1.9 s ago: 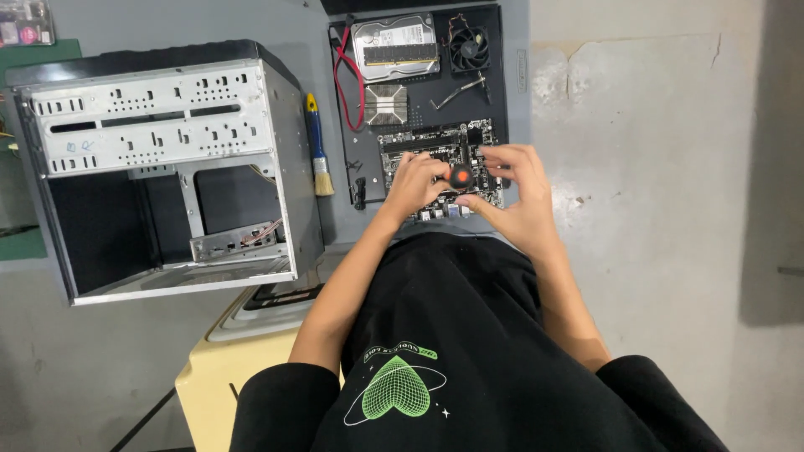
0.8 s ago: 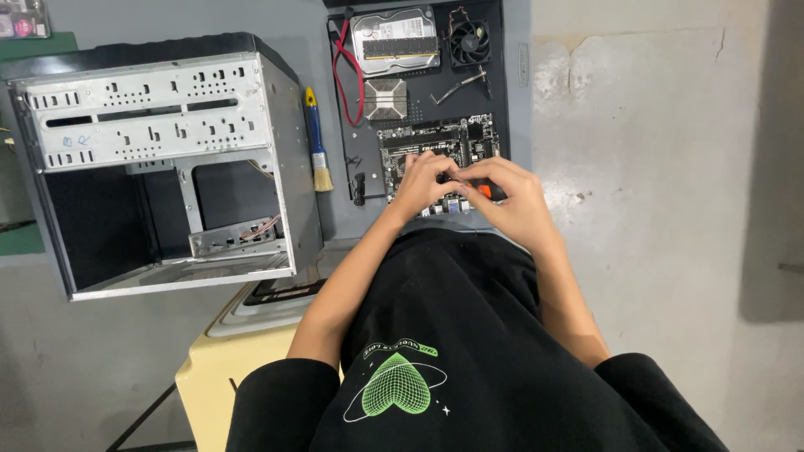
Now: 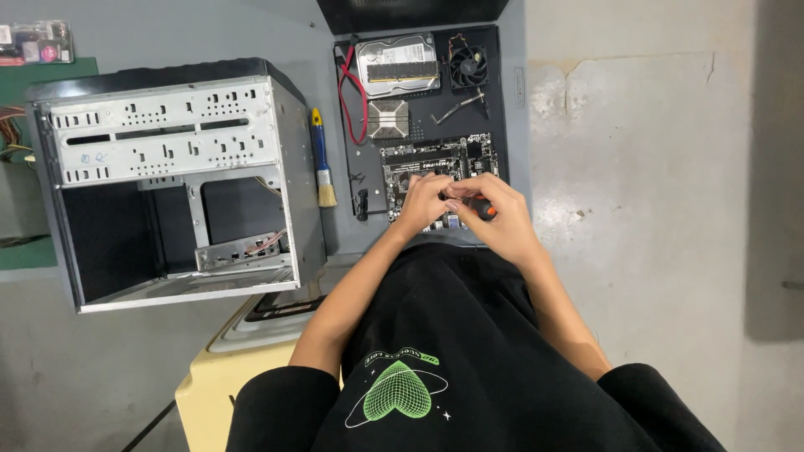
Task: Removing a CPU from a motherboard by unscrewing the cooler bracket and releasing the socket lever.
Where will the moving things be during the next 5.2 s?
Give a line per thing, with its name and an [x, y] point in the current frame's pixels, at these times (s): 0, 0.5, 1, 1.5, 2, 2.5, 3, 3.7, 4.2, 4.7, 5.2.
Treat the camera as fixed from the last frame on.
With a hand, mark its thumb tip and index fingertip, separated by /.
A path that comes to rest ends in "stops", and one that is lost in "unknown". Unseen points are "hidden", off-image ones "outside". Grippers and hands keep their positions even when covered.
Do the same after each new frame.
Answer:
black and orange screwdriver: [482, 208] [475, 206] [471, 205] [461, 199] [462, 200] [462, 203] [476, 194] [489, 189] [488, 187] [483, 184] [478, 203]
left hand: [462, 204]/[450, 198] [460, 202]/[455, 209] [453, 196]/[451, 203] [446, 199]/[441, 200] [445, 202]/[443, 205] [447, 200]/[442, 202] [449, 197]/[457, 192] [450, 204]/[456, 188] [458, 196]/[463, 189] stops
right hand: [451, 204]/[451, 189] [451, 182]/[454, 221] [439, 200]/[450, 205] [440, 201]/[446, 196] [440, 204]/[444, 198] [441, 205]/[443, 199] [449, 197]/[451, 190] [458, 196]/[468, 170] [464, 200]/[468, 178] [465, 198]/[465, 176] [452, 205]/[459, 190]

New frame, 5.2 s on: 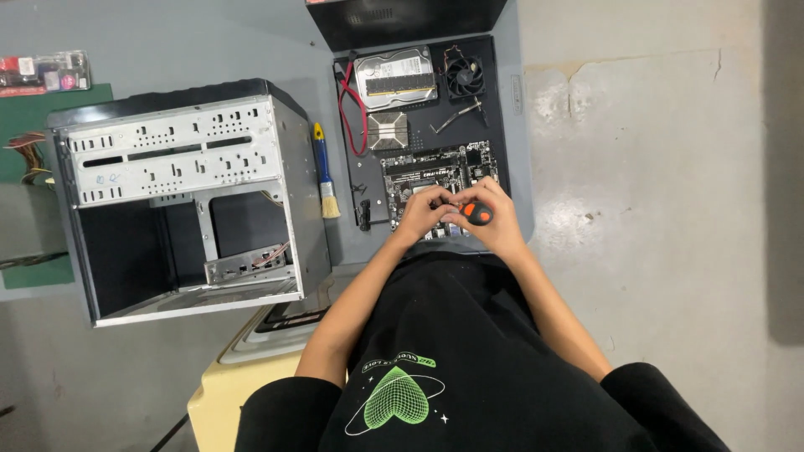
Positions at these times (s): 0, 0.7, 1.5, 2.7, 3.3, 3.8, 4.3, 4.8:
black and orange screwdriver: [474, 212] [464, 212] [454, 211] [461, 193] [466, 207] [460, 208] [470, 207] [454, 203]

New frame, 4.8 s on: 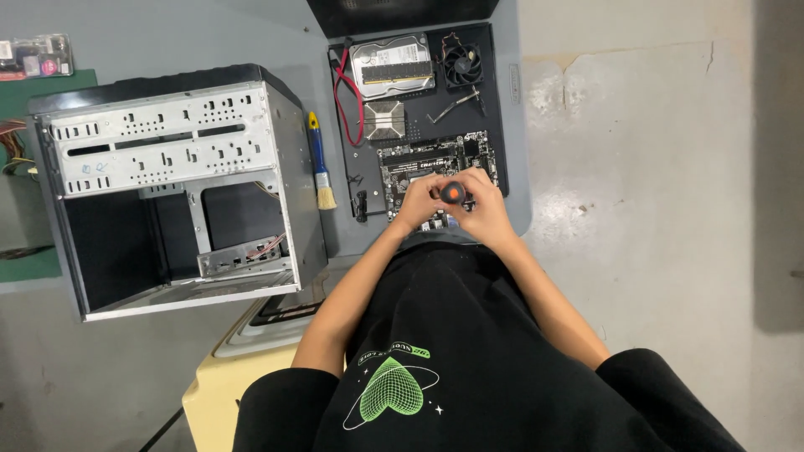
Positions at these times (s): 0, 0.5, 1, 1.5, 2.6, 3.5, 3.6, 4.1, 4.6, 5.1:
black and orange screwdriver: [452, 193] [462, 191] [461, 189] [462, 187] [465, 196] [462, 196] [463, 197] [458, 186] [464, 181] [457, 191]

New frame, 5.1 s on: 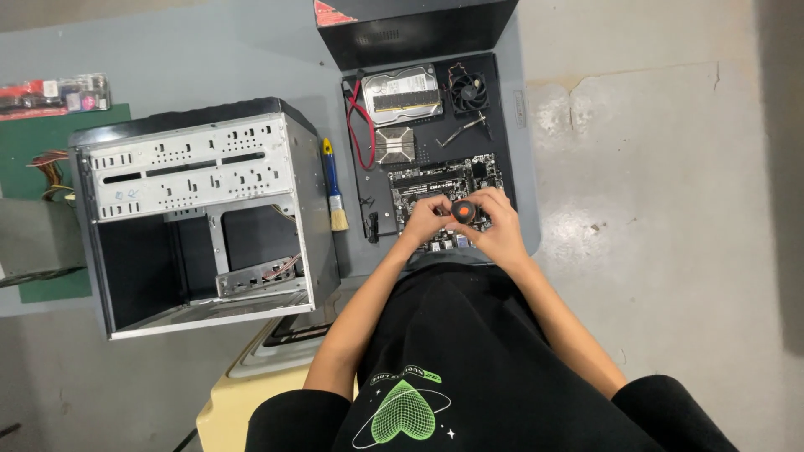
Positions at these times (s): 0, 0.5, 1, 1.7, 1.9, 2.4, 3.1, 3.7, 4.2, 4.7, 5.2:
black and orange screwdriver: [462, 212] [478, 215] [488, 210] [486, 196] [490, 192] [487, 195] [496, 200] [502, 201] stops
left hand: [460, 222]/[456, 214] [469, 221]/[460, 211] [450, 221]/[457, 201] [453, 221]/[458, 193] [452, 222]/[454, 189] [452, 222]/[455, 193] [454, 224]/[455, 194] [454, 218]/[450, 210] [454, 218]/[452, 209] [452, 215]/[451, 210] [446, 211]/[449, 208]
right hand: [448, 225]/[459, 203] [452, 222]/[461, 201] [461, 214]/[482, 191] [473, 206]/[475, 188] [476, 206]/[481, 187] [471, 208]/[477, 185] [471, 204]/[482, 196] [480, 201]/[490, 196] stops

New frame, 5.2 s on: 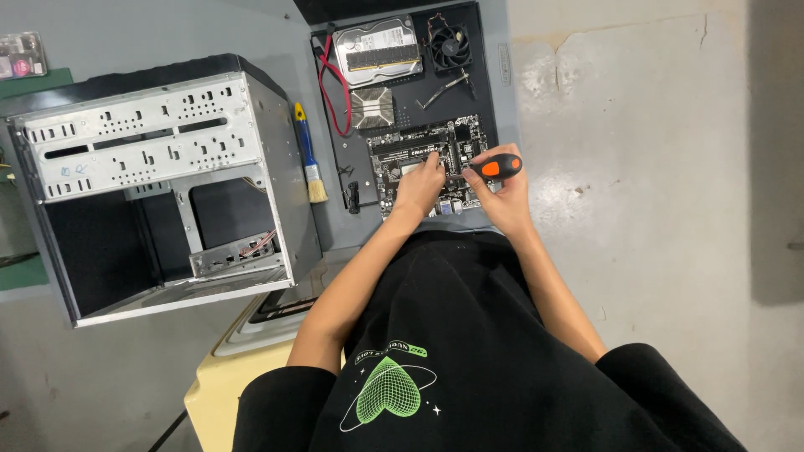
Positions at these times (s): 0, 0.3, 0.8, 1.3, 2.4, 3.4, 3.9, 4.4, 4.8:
black and orange screwdriver: [494, 168] [490, 169] [492, 167] [493, 167] [528, 150] [477, 169] [485, 167] [500, 160] [512, 163]
black plastic cooler bracket: hidden hidden hidden hidden [424, 178] [444, 166] [447, 168] [460, 172] [468, 170]
left hand: [432, 179]/[435, 176] [431, 183]/[435, 179] [435, 191]/[434, 178] [434, 192]/[430, 170] [431, 177]/[429, 176] [432, 169]/[430, 168] [429, 162]/[428, 159] [453, 187]/[450, 186] [445, 185]/[440, 185]
right hand: [465, 169]/[477, 163] [464, 169]/[476, 164] [465, 169]/[476, 165] [464, 169]/[477, 164] [512, 142]/[514, 141] [452, 176]/[451, 157] [446, 183]/[453, 159] [471, 178]/[457, 152] [463, 172]/[470, 152]

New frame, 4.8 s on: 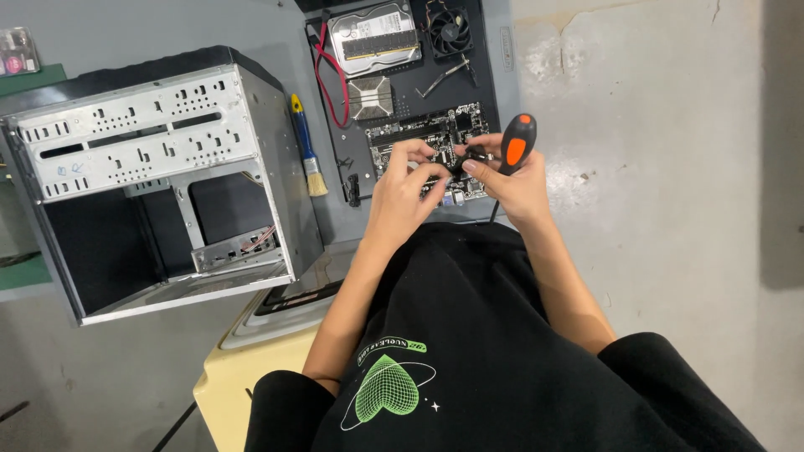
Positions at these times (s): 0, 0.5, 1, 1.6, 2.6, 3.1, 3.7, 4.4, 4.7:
black and orange screwdriver: [513, 153] [488, 163] [491, 155] [513, 145] [494, 167] [519, 148] [498, 183] [516, 158] [534, 160]
black plastic cooler bracket: [467, 162] [446, 161] [460, 169] [469, 169] [444, 158] [477, 166] [453, 163] [472, 176] [482, 170]
left hand: [444, 178]/[439, 178] [423, 153]/[423, 150] [449, 174]/[449, 171] [453, 183]/[450, 182] [420, 152]/[421, 149] [464, 186]/[464, 182] [427, 161]/[424, 160] [457, 190]/[453, 186] [452, 189]/[448, 187]
right hand: [462, 164]/[469, 142] [458, 166]/[459, 159] [466, 153]/[453, 149] [473, 154]/[475, 131] [463, 174]/[459, 157] [489, 151]/[477, 127] [461, 188]/[461, 169] [487, 165]/[474, 148] [479, 174]/[485, 143]

